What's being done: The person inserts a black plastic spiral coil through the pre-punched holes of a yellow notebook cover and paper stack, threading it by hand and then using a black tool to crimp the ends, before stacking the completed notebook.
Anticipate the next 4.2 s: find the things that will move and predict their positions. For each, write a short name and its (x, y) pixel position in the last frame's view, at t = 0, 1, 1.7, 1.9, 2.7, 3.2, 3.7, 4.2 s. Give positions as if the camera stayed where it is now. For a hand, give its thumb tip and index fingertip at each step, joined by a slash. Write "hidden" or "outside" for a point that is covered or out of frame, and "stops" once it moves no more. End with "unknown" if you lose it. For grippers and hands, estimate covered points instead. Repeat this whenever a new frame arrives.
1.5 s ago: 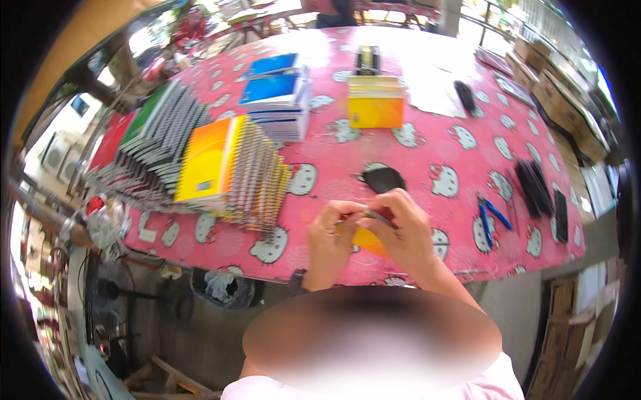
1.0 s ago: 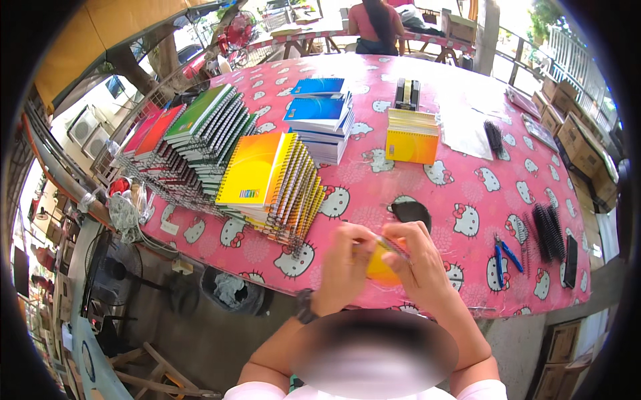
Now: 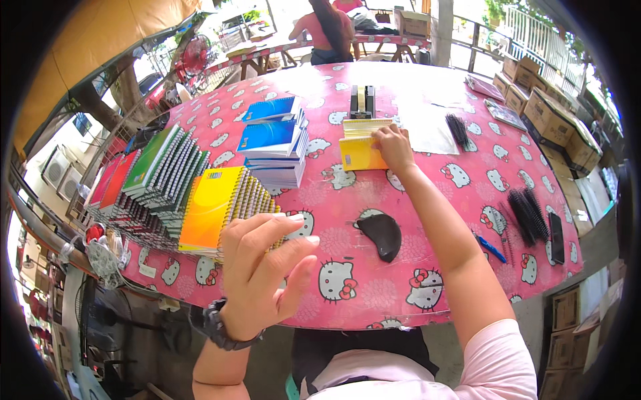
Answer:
yellow notebook: (364, 154) (369, 279) (371, 269) (369, 271) (357, 267) (356, 266) (362, 272) (369, 274)
black curved rubber tool: (382, 235) (382, 235) (382, 235) (382, 235) (382, 235) (376, 231) (407, 239) (390, 261)
black spiral coil: (506, 237) (497, 235) (424, 262) (422, 265) (420, 272) (422, 274) (422, 282) (404, 281)
left hand: (309, 253)/(309, 234) (366, 277)/(370, 266) (379, 267)/(379, 260) (378, 268)/(379, 262) (387, 275)/(390, 263) (395, 274)/(393, 264) (393, 275)/(386, 262) (375, 275)/(367, 265)
right hand: (375, 146)/(373, 135) (487, 216)/(493, 213) (410, 263)/(408, 254) (405, 268)/(403, 258) (397, 270)/(393, 249) (385, 259)/(366, 226) (419, 243)/(404, 239) (396, 275)/(386, 259)

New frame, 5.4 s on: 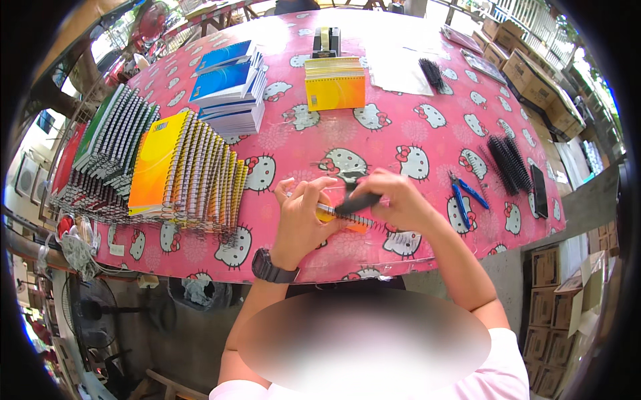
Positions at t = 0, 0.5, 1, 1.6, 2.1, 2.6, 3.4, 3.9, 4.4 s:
yellow notebook: (335, 217) (338, 216) (339, 217) (345, 220) (342, 226) (316, 229) (157, 155) stops
yellow notebook: (335, 94) (335, 94) (335, 94) (335, 94) (335, 94) (335, 94) (330, 95) (312, 118) (338, 226)
black curved rubber tool: (359, 200) (350, 189) (339, 181) (374, 168) stops
black spiral coil: (363, 221) (345, 208) (342, 211) (346, 196) (355, 209) (330, 207) (136, 158) stops
black spiral coil: hidden hidden hidden hidden hidden hidden hidden (464, 186) (445, 196)
left hand: (349, 226)/(331, 182) (332, 210)/(309, 195) (333, 210)/(309, 195) (329, 195)/(327, 189) (331, 208)/(324, 204) (279, 200)/(278, 195) (149, 197)/(155, 180) (275, 226)/(258, 199) (330, 232)/(346, 211)
right hand: (376, 210)/(358, 198) (371, 191)/(351, 180) (360, 181)/(341, 170) (344, 199)/(345, 183) (330, 215)/(345, 197) (329, 225)/(337, 175) (339, 87)/(338, 76) (331, 116)/(333, 112) (391, 197)/(383, 184)

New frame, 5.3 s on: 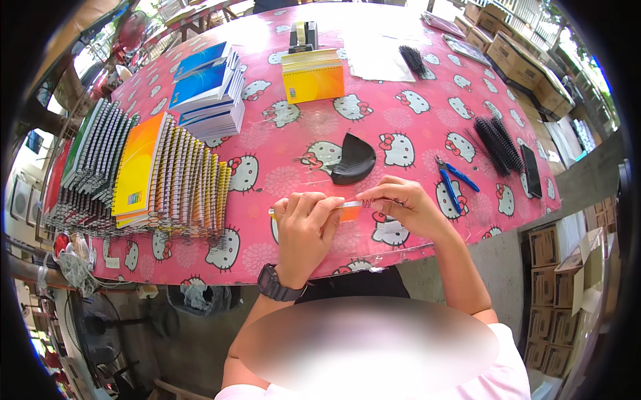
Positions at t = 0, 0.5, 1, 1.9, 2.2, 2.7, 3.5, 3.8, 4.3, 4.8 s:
yellow notebook: (325, 212) (329, 215) (327, 214) (312, 218) (314, 218) (324, 218) (316, 218) (317, 218) (320, 218) (325, 218)
black curved rubber tool: (355, 160) (355, 160) (355, 160) (355, 160) (355, 163) (374, 177) (355, 197) (338, 204) (316, 195) (317, 187)
black spiral coil: (386, 204) (388, 202) (385, 203) (380, 215) (395, 211) (390, 230) (374, 218) (367, 219) (350, 218) (328, 213)
left hand: (340, 211)/(340, 202) (339, 216)/(337, 207) (340, 215)/(337, 205) (349, 220)/(347, 207) (360, 219)/(354, 207) (345, 221)/(329, 209) (322, 217)/(270, 176) (318, 213)/(287, 198) (319, 216)/(290, 202) (324, 218)/(295, 204)
right hand: (373, 207)/(361, 197) (380, 198)/(366, 194) (374, 207)/(364, 184) (367, 211)/(356, 193) (352, 187)/(351, 149) (381, 182)/(365, 178) (356, 202)/(345, 195) (345, 214)/(335, 200) (321, 210)/(318, 195) (315, 207)/(318, 181)

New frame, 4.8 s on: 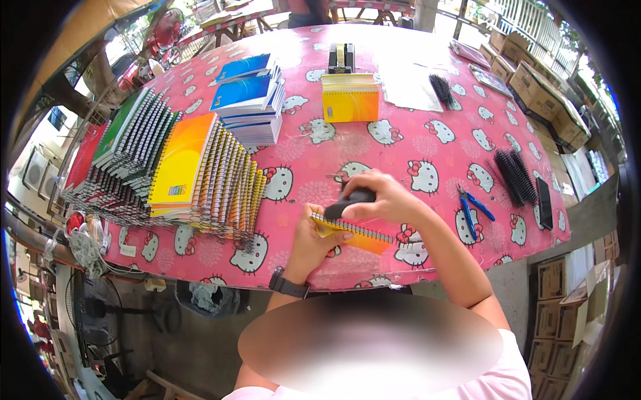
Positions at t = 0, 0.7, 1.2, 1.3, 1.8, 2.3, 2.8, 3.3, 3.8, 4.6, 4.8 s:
yellow notebook: (351, 234) (356, 237) (333, 233) (246, 231) (173, 161) stops
yellow notebook: (351, 106) (351, 106) (351, 106) (351, 106) (351, 106) (343, 104) (347, 226) (354, 221) (358, 221) stops
black curved rubber tool: (350, 203) (383, 180) stops
black spiral coil: (356, 229) (367, 221) (353, 221) (267, 217) (193, 160) stops
bunch of black spiral coils: (509, 179) (509, 179) (509, 179) (509, 179) (509, 179) (509, 179) (509, 179) (509, 179) (508, 176) (490, 186) (495, 189)
left hand: (351, 233)/(325, 218) (351, 224)/(347, 214) (316, 222)/(308, 218) (183, 210)/(183, 196) (190, 98)/(193, 78) (221, 266)/(204, 252) (334, 234)/(337, 216) (334, 225)/(335, 215) (338, 224)/(337, 216) stops
right hand: (345, 222)/(349, 197) (351, 228)/(360, 212) (343, 234)/(347, 199) (367, 211)/(376, 163) (362, 179)/(361, 171) (356, 98)/(355, 87) (363, 224)/(364, 215) (403, 177)/(397, 176) (496, 165)/(499, 168) (498, 155)/(493, 148) (479, 160)/(477, 153)

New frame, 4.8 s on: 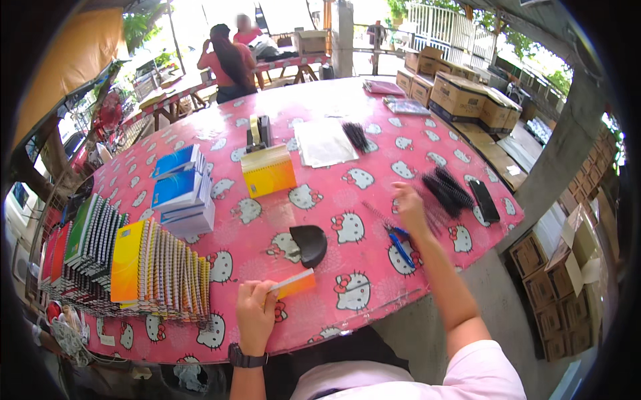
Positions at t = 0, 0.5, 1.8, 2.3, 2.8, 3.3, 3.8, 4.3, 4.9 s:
yellow notebook: (291, 286) (286, 288) (271, 293) (271, 295) (260, 300) (260, 298) (271, 302) (274, 310) (276, 303)
black curved rubber tool: (309, 244) (309, 244) (309, 244) (309, 244) (304, 244) (298, 253) (312, 259) (312, 277) (288, 279)
black spiral coil: (375, 213) (376, 212) (331, 268) (332, 276) (335, 273) (338, 283) (340, 288) (334, 297) (318, 289)
left hand: (275, 291)/(272, 285) (270, 294)/(268, 288) (297, 285)/(297, 278) (298, 288)/(295, 276) (311, 292)/(303, 284) (309, 289)/(305, 281) (291, 297)/(281, 291) (293, 301)/(281, 295) (279, 292)/(257, 278)
right hand: (397, 191)/(394, 185) (382, 221)/(384, 212) (328, 274)/(320, 266) (324, 280)/(314, 271) (302, 251)/(296, 222) (309, 273)/(292, 240) (322, 254)/(310, 259) (320, 279)/(309, 275) (300, 279)/(292, 275)

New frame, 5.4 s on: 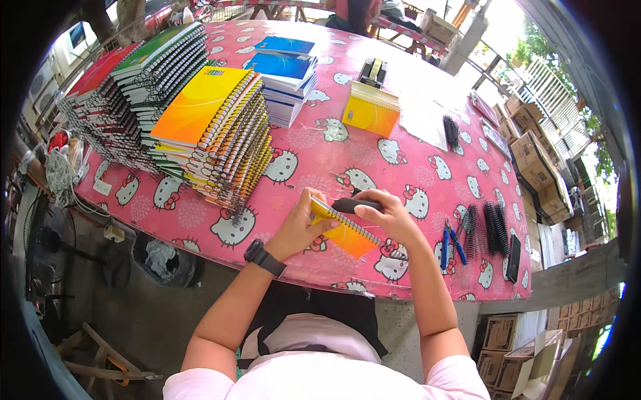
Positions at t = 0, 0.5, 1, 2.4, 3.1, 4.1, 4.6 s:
yellow notebook: (344, 232) (346, 235) (349, 238) (242, 163) (213, 94) (223, 90) (223, 90)
yellow notebook: (370, 117) (370, 117) (370, 117) (370, 117) (370, 117) (373, 116) (356, 157)
black curved rubber tool: (355, 206) (350, 200) (390, 188) stops
black spiral coil: (359, 230) (353, 229) (351, 211) (251, 133) (232, 108) (242, 100) (242, 100)
left hand: (336, 223)/(321, 203) (341, 229)/(325, 209) (341, 214)/(333, 203) (171, 146)/(154, 134) (224, 152)/(217, 108) (367, 103)/(367, 97) (341, 150)/(342, 144)
right hand: (363, 211)/(354, 205) (351, 206)/(346, 195) (342, 217)/(350, 193) (397, 202)/(412, 172) (386, 187)/(388, 176) (368, 169)/(370, 170) (354, 214)/(362, 180)

